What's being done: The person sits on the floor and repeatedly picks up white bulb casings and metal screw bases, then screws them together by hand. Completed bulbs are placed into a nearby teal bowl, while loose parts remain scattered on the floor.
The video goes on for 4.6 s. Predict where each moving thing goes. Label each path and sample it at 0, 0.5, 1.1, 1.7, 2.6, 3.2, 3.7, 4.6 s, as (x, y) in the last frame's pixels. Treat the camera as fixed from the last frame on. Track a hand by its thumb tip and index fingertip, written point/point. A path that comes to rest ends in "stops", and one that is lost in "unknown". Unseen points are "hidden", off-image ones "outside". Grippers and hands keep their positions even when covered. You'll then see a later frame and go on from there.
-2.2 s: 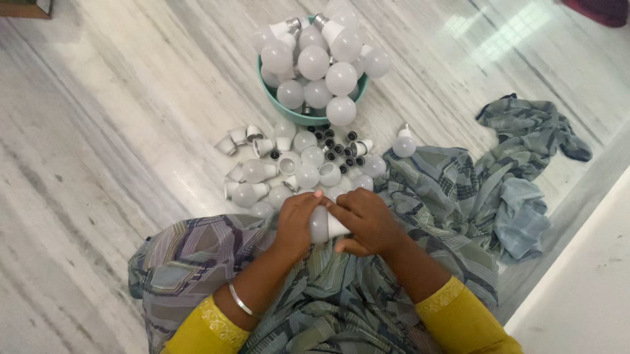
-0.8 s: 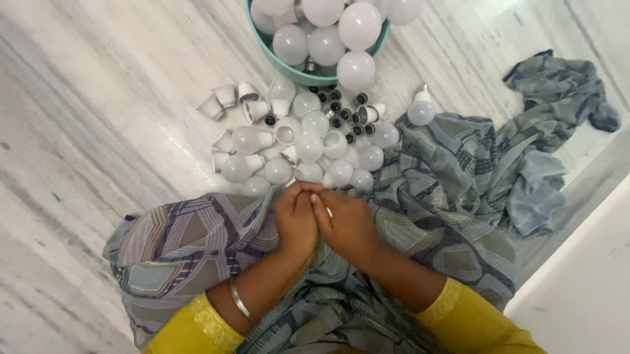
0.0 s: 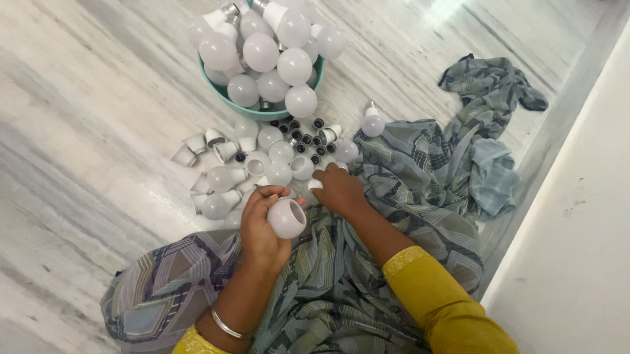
frosted bulb dome: (286, 217) (289, 223) (291, 224) (293, 226) (292, 216) (296, 226) (298, 234) (331, 239)
white plastic bulb housing: (330, 134) (330, 134) (327, 148) (322, 147) (319, 225) (313, 233) (298, 232) (351, 233)
left hand: (271, 198)/(277, 189) (280, 202)/(282, 195) (283, 202)/(286, 196) (286, 203)/(289, 198) (276, 196)/(279, 189) (283, 204)/(300, 207) (287, 209)/(302, 213) (336, 227)/(317, 199)
right hand: (313, 193)/(315, 179) (338, 148)/(326, 120) (332, 153)/(323, 135) (326, 157)/(326, 136) (311, 205)/(322, 196) (303, 216)/(311, 214) (305, 229)/(310, 225) (325, 129)/(327, 116)

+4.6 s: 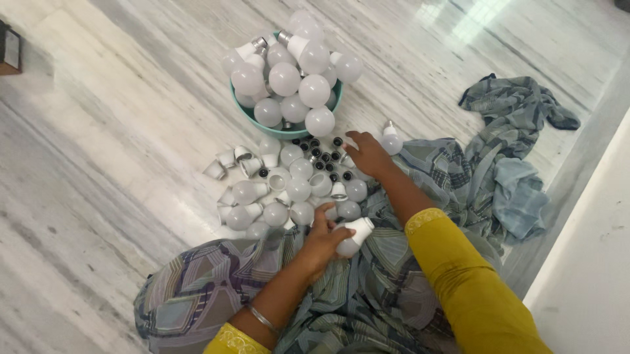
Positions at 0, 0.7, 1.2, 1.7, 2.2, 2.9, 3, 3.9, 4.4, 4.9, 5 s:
frosted bulb dome: (345, 243) (331, 226) (321, 207) (316, 211) (311, 215) (304, 222) (303, 222) (373, 142) (367, 145) stops
white plastic bulb housing: (360, 230) (346, 222) (333, 200) (329, 203) (323, 209) (315, 217) (315, 217) (383, 142) hidden hidden hidden
metal bulb base cap: hidden (335, 138) (358, 157) (341, 185) (337, 199) (328, 209) (328, 211) (392, 144) hidden hidden hidden
left hand: (350, 231)/(334, 206) (344, 236)/(336, 216) (337, 216)/(322, 197) (332, 216)/(317, 195) (329, 219)/(318, 203) (323, 225)/(313, 204) (322, 225)/(313, 204) (347, 221)/(347, 208) (353, 232)/(349, 223) (352, 242)/(348, 231) (352, 242)/(348, 232)
right hand: (344, 144)/(347, 132) (337, 143)/(333, 136) (360, 166)/(353, 152) (337, 189)/(333, 176) (341, 207)/(329, 194) (328, 219)/(320, 204) (330, 218)/(321, 204) (387, 147)/(391, 140) (373, 159)/(375, 151) (364, 178)/(358, 161) (363, 181)/(360, 165)

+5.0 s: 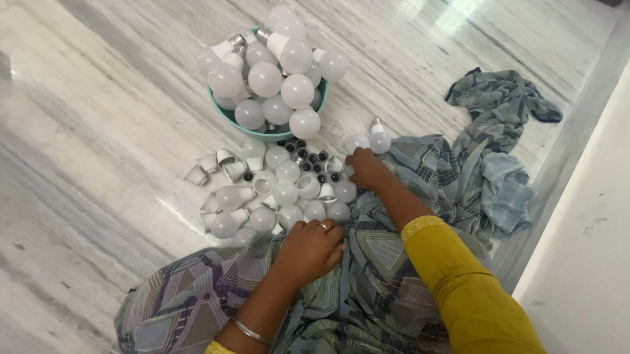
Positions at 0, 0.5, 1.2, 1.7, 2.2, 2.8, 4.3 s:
white plastic bulb housing: (327, 192) (327, 192) (327, 192) (327, 192) (327, 192) (326, 191) (338, 202)
frosted bulb dome: (349, 169) (347, 178) (319, 212) (296, 206) (270, 203) (280, 198) (304, 223)
left hand: (341, 249)/(336, 238) (336, 253)/(331, 240) (294, 203)/(291, 193) (288, 203)/(282, 193) (278, 204)/(256, 197) (289, 205)/(266, 190) (305, 209)/(308, 201)
right hand: (351, 181)/(347, 164) (354, 185)/(346, 166) (327, 224)/(316, 184) (319, 226)/(310, 181) (328, 186)/(323, 171) (331, 195)/(326, 185) (330, 200)/(332, 195)

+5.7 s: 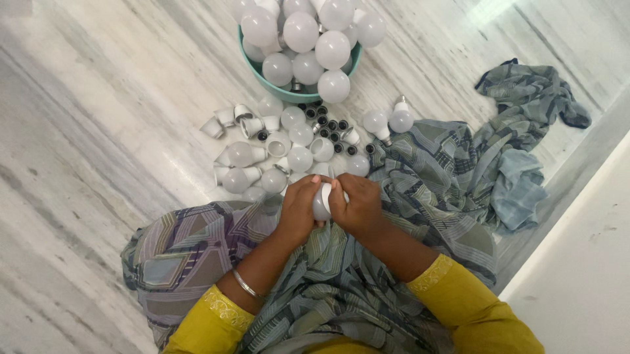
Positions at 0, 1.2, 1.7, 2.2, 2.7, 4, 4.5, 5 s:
white plastic bulb housing: (330, 198) (326, 206) (323, 204) (327, 194) (355, 149) (339, 151) stops
frosted bulb dome: (320, 202) (314, 206) (316, 214) (313, 205) (301, 185) (307, 189) (307, 189) (314, 197)
white plastic bulb housing: (350, 137) (350, 137) (350, 137) (350, 137) hidden (349, 137) (348, 142) (337, 192)
left hand: (315, 178)/(333, 187) (312, 177)/(330, 180) (310, 196)/(330, 191) (320, 203)/(319, 176) (306, 175)/(306, 160) (313, 174)/(315, 171) (313, 174)/(316, 171) (317, 181)/(323, 173)
right hand: (335, 182)/(338, 188) (326, 199)/(326, 194) (334, 221)/(333, 209) (339, 191)/(329, 191) (344, 146)/(349, 139) (348, 147)/(347, 122) (343, 152)/(348, 129) (332, 193)/(329, 172)

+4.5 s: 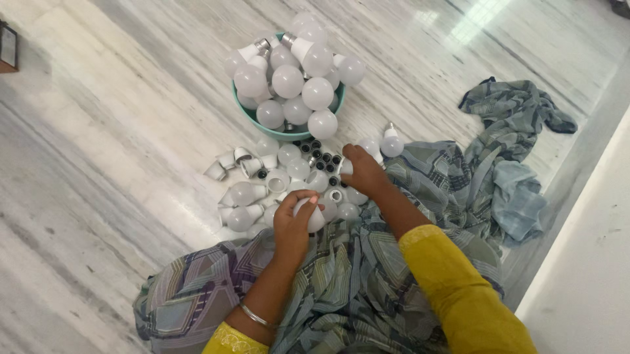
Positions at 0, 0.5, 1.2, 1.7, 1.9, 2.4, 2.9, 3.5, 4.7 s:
frosted bulb dome: (309, 215) (317, 222) (322, 232) (320, 226) (320, 224) (314, 222) (320, 219) (319, 222) (307, 212)
white plastic bulb housing: (345, 166) (338, 217) (332, 226) (317, 216) (333, 209) (326, 224) (328, 215) (330, 219) (312, 190)
left hand: (314, 200)/(317, 197) (318, 207)/(323, 198) (320, 210)/(327, 217) (306, 195)/(318, 197) (310, 202)/(322, 201) (308, 199)/(317, 203) (312, 197)/(315, 208) (320, 209)/(325, 199) (306, 205)/(304, 181)
right hand: (341, 176)/(344, 154) (333, 217)/(328, 198) (336, 218)/(336, 218) (311, 202)/(314, 198) (328, 197)/(330, 194) (322, 214)/(320, 205) (335, 203)/(329, 204) (329, 199)/(325, 198) (308, 234)/(319, 177)

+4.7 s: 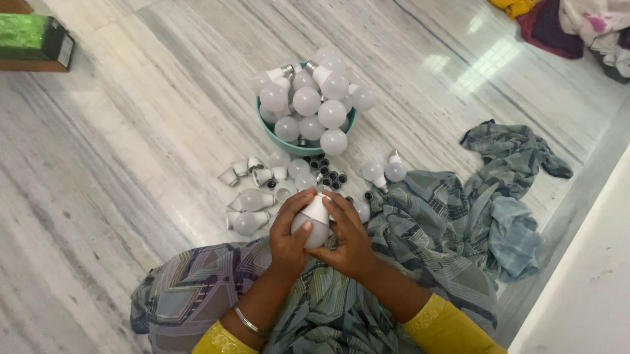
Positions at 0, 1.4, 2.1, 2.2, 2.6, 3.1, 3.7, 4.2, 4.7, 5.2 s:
frosted bulb dome: (309, 230) (314, 258) (314, 280) (315, 282) (316, 267) (323, 272) (319, 254) (307, 236) (314, 236) (324, 234)
white plastic bulb housing: (317, 208) (332, 250) (339, 278) (340, 278) (337, 268) (342, 271) (340, 250) (326, 242) (325, 245) (334, 261)
left hand: (309, 223)/(310, 200) (315, 234)/(320, 240) (315, 263)/(325, 267) (317, 267)/(329, 270) (324, 240)/(330, 242) (330, 250)/(329, 248) (315, 231)/(316, 226) (289, 211)/(307, 218) (340, 258)/(326, 219) (336, 274)/(347, 242)
right hand: (307, 253)/(324, 198) (333, 239)/(338, 241) (330, 281)/(329, 259) (330, 284)/(346, 274) (328, 281)/(335, 259) (346, 280)/(341, 258) (341, 248)/(332, 244) (317, 254)/(329, 228) (313, 259)/(330, 234) (345, 282)/(323, 235)

